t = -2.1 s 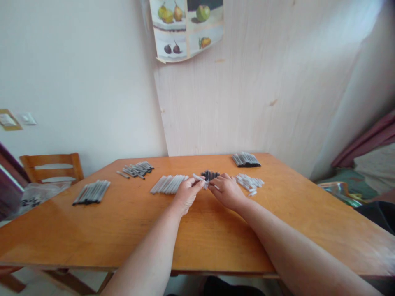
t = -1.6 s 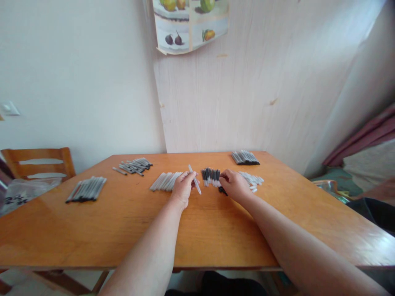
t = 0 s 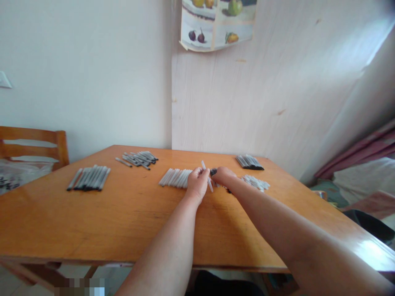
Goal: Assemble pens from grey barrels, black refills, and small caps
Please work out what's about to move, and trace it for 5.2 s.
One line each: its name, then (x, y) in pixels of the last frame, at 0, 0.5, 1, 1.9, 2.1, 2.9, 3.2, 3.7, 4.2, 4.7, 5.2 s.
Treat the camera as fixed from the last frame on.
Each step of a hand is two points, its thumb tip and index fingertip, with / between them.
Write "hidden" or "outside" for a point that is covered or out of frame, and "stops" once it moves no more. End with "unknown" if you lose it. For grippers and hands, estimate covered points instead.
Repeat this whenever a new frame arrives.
grey translucent pen barrel: (207, 177) (207, 177) (210, 178) (223, 192) (226, 196) stops
black ink refill: hidden hidden (228, 168) (245, 172) (244, 172) (243, 169) (243, 170) (244, 172) (241, 172) (239, 174) (236, 177)
left hand: (209, 170)/(208, 175) (209, 170)/(208, 175) (213, 172)/(211, 178) (230, 184)/(230, 187) (233, 189)/(233, 193) stops
right hand: (212, 178)/(216, 179) (214, 176)/(218, 179) (231, 172)/(227, 171) (248, 167)/(249, 163) (249, 166)/(251, 162) (250, 164)/(252, 163) (251, 164)/(253, 163) (251, 163)/(253, 163) (248, 165)/(249, 163) (245, 167)/(245, 165) (242, 169)/(242, 167)

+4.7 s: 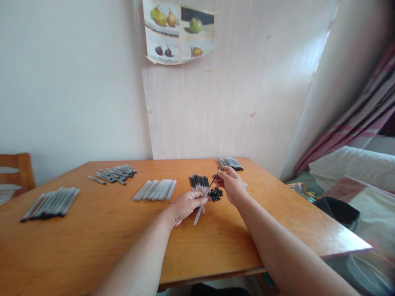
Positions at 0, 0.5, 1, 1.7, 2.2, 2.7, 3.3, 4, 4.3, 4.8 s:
black ink refill: (214, 179) (211, 182) (205, 188) hidden hidden hidden hidden hidden hidden hidden
right hand: (218, 172)/(220, 170) (215, 174)/(217, 172) (209, 179)/(210, 179) (208, 183)/(210, 184) (209, 184)/(208, 183) (220, 191)/(219, 191) (224, 198)/(221, 199) (224, 198)/(226, 198) (218, 188)/(219, 186) (215, 185)/(215, 182)

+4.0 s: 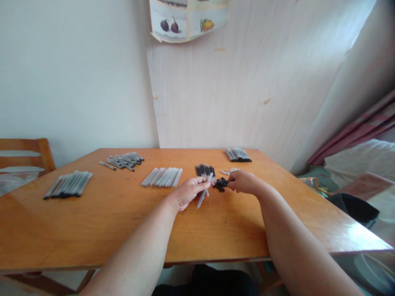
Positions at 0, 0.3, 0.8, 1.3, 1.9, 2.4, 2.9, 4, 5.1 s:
grey translucent pen barrel: (204, 192) (205, 192) (205, 194) (205, 194) (204, 194) (205, 194) (205, 194) (206, 195) (199, 171)
small black end cap: hidden (223, 175) (219, 173) (219, 173) (218, 174) (217, 174) (217, 175) (216, 178) (195, 160)
left hand: (211, 183)/(213, 185) (212, 185)/(215, 185) (213, 187)/(216, 188) (213, 188)/(216, 188) (213, 188)/(216, 187) (213, 188)/(216, 189) (214, 188)/(217, 188) (215, 189)/(217, 192) (200, 172)/(201, 170)
right hand: (229, 188)/(232, 188) (224, 178)/(225, 176) (221, 175)/(222, 172) (220, 176)/(220, 173) (220, 177)/(219, 175) (220, 176)/(218, 175) (218, 175)/(218, 178) (216, 176)/(222, 181) (201, 186)/(206, 189)

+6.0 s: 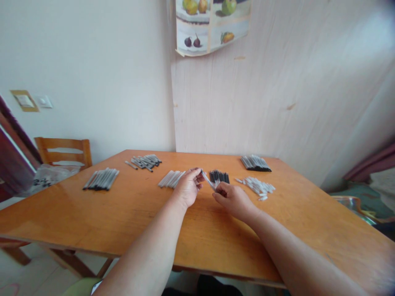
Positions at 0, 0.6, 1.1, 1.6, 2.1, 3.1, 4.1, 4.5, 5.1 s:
right hand: (216, 195)/(220, 198) (217, 189)/(218, 196) (219, 184)/(214, 191) (218, 184)/(215, 191) (219, 184)/(216, 192) (217, 186)/(216, 192) (219, 183)/(219, 189) (219, 185)/(220, 188) (220, 180)/(218, 190)

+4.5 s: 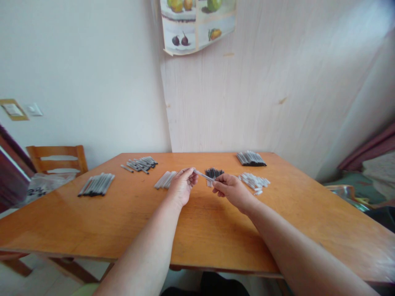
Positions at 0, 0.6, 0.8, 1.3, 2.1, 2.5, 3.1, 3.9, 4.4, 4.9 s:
grey translucent pen barrel: (207, 177) (207, 176) (206, 176) (207, 177) (207, 175) (207, 175) (200, 173) stops
left hand: (194, 170)/(193, 170) (193, 169)/(195, 169) (192, 169)/(192, 169) (191, 168)/(192, 170) (191, 167)/(193, 167) (192, 167)/(194, 166) (200, 170)/(201, 171) stops
right hand: (213, 183)/(215, 186) (215, 178)/(214, 188) (220, 173)/(215, 183) (214, 183)/(216, 185) (218, 178)/(218, 188) (218, 178)/(218, 187) (227, 173)/(228, 179) (258, 182)/(257, 184) (260, 196)/(261, 197) (259, 197)/(259, 198)

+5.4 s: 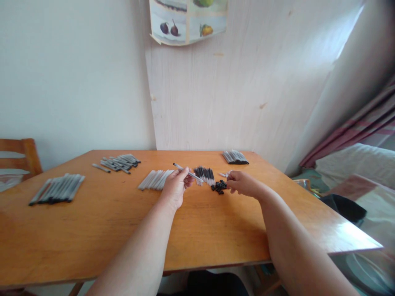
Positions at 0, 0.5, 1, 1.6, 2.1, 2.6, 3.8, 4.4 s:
grey translucent pen barrel: (188, 173) (189, 173) (189, 173) (191, 173) (191, 174) (192, 175) (190, 173) (200, 175)
small black end cap: (174, 164) (174, 164) (175, 164) (177, 164) (177, 166) (178, 167) (174, 164) (188, 167)
clear pen cap: (226, 180) (209, 184) (207, 184) (206, 181) (205, 182) (206, 182) (205, 182) (210, 182)
left hand: (190, 169)/(190, 172) (189, 168)/(190, 171) (191, 169)/(191, 172) (195, 172)/(193, 174) (196, 173)/(195, 176) (197, 175)/(196, 178) (195, 172)/(193, 174) (198, 174)/(198, 169)
right hand: (228, 186)/(230, 187) (209, 187)/(209, 184) (207, 187)/(209, 186) (206, 185)/(208, 184) (207, 186)/(209, 186) (208, 187)/(208, 187) (208, 185)/(207, 184) (210, 178)/(211, 181)

